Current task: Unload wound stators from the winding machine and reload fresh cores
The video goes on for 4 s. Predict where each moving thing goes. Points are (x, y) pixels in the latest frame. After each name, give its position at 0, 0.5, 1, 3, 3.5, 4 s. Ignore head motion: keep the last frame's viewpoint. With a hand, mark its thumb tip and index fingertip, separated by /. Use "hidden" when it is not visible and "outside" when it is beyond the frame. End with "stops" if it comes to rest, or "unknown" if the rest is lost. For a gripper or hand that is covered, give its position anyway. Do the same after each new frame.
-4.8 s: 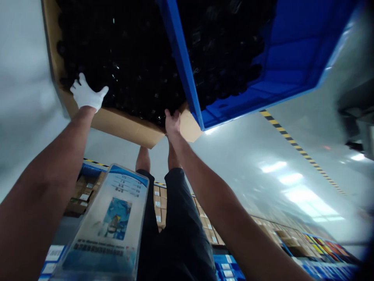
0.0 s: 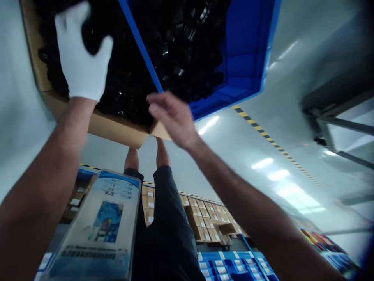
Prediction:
left hand: (118, 34)/outside (96, 74)/(67, 72) (100, 67)/(78, 67) (159, 126)/(147, 86) (161, 126)/(145, 84) (157, 117)/(140, 86)
right hand: (149, 106)/(146, 101) (160, 99)/(176, 89) (172, 99)/(186, 96) (163, 82)/(158, 101) (162, 82)/(154, 99) (152, 84)/(156, 91)

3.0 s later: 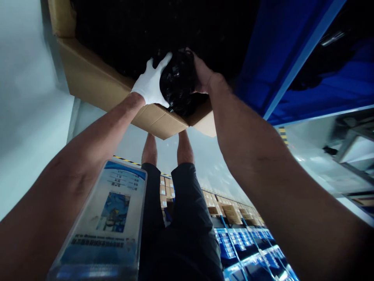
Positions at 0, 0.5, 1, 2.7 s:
handful of black plastic parts: (178, 78) (179, 80) (173, 76) (245, 41)
left hand: (176, 109)/(169, 52) (178, 110)/(166, 50) (176, 98)/(159, 51) (205, 101)/(228, 74)
right hand: (189, 50)/(176, 77) (187, 50)/(172, 73) (180, 50)/(178, 61) (292, 16)/(286, 8)

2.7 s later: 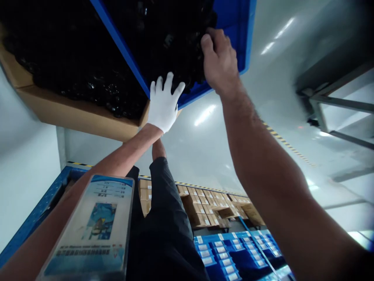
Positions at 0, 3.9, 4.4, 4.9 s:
handful of black plastic parts: hidden hidden (202, 28) (174, 44)

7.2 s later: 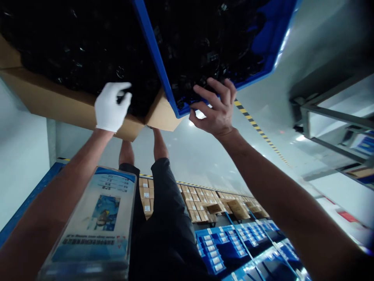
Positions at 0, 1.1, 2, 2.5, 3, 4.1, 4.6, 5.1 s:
handful of black plastic parts: hidden hidden (151, 99) (150, 100) (149, 101) (148, 96) (145, 98) (130, 95)
left hand: (128, 94)/(129, 78) (140, 95)/(128, 60) (144, 114)/(143, 77) (139, 121)/(140, 80) (141, 119)/(139, 82) (150, 115)/(140, 77) (149, 115)/(138, 81) (131, 116)/(119, 72)

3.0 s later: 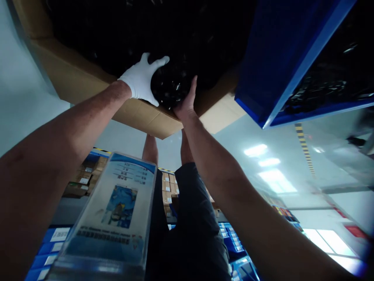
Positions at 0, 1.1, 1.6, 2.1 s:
handful of black plastic parts: (172, 86) (171, 80) (168, 82) (153, 76)
left hand: (161, 108)/(163, 60) (172, 104)/(165, 53) (170, 104)/(162, 59) (151, 104)/(145, 43)
right hand: (198, 75)/(174, 75) (199, 63)/(176, 73) (201, 64)/(176, 76) (179, 44)/(154, 54)

